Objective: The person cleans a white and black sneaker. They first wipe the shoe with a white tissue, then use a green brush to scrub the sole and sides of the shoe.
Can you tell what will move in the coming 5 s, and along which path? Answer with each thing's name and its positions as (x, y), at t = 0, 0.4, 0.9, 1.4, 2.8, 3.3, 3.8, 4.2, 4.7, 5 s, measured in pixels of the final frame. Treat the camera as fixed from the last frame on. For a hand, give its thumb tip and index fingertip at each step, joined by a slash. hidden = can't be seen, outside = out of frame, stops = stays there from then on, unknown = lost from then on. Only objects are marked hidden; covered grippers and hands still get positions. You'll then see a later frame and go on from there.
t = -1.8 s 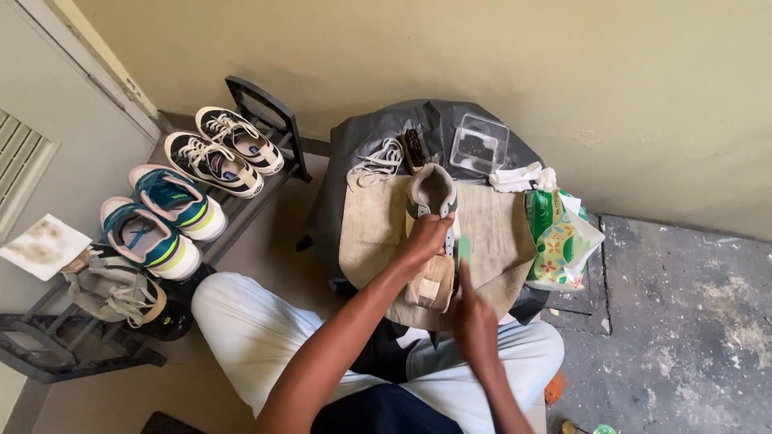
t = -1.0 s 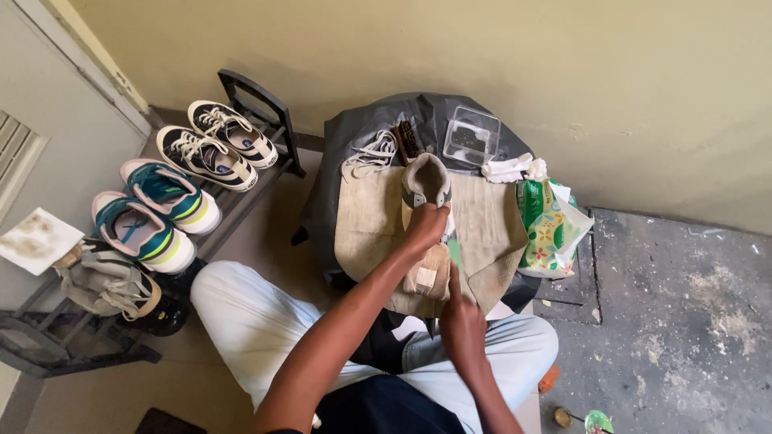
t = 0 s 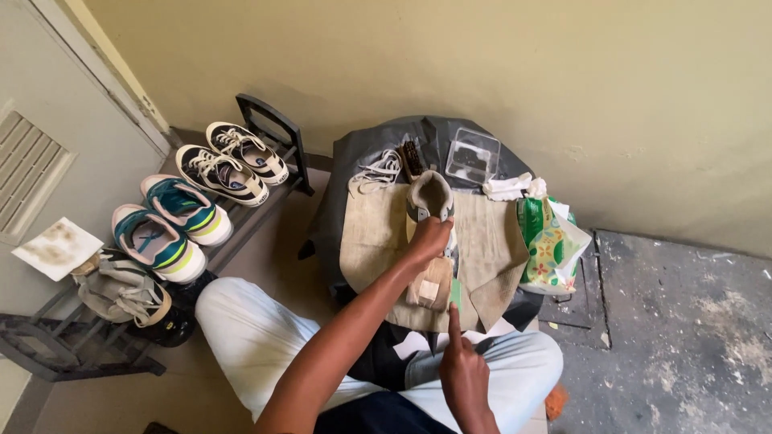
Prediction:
white and black sneaker: (431, 239) (430, 239) (430, 239) (434, 240) (434, 238) (431, 239) (409, 239) stops
green scrub brush: (455, 301) (459, 270) (463, 252) (465, 254) (458, 275) (456, 268) (449, 269) (442, 281) stops
left hand: (453, 217)/(449, 238) (451, 216)/(446, 239) (456, 219)/(450, 237) (463, 237)/(453, 235) (447, 234)/(439, 199) (444, 235)/(436, 211) (424, 225)/(403, 222) (422, 222)/(408, 220) (423, 215)/(397, 230) (422, 215)/(397, 231)
right hand: (460, 358)/(454, 308) (460, 321)/(461, 272) (461, 299)/(465, 253) (457, 296)/(464, 258) (458, 315)/(461, 280) (455, 311)/(456, 271) (448, 313)/(449, 273) (430, 333)/(443, 287) (433, 323)/(444, 280) (434, 320)/(444, 276)

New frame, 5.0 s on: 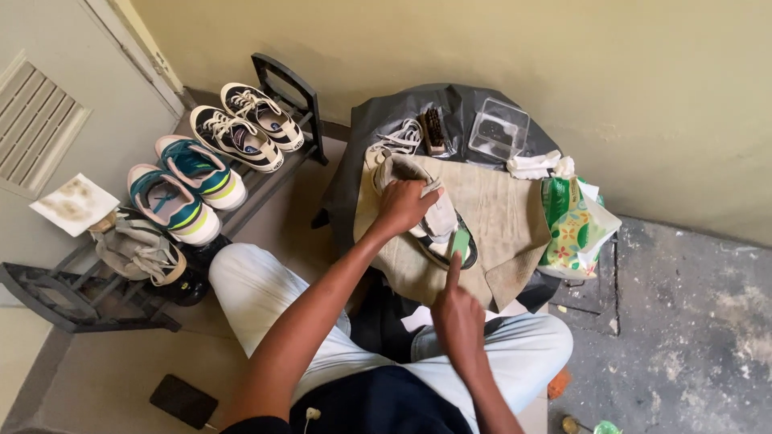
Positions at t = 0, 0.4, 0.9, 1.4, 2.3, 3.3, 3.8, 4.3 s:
green scrub brush: (458, 252) (463, 229) (463, 232) (465, 240) (457, 273) (453, 243) (456, 236) (450, 241)
right hand: (447, 296)/(461, 252) (449, 256)/(464, 229) (455, 270)/(465, 237) (453, 285)/(465, 246) (440, 318)/(456, 277) (434, 286)/(452, 247) (437, 277)/(457, 241) (434, 279)/(453, 245)

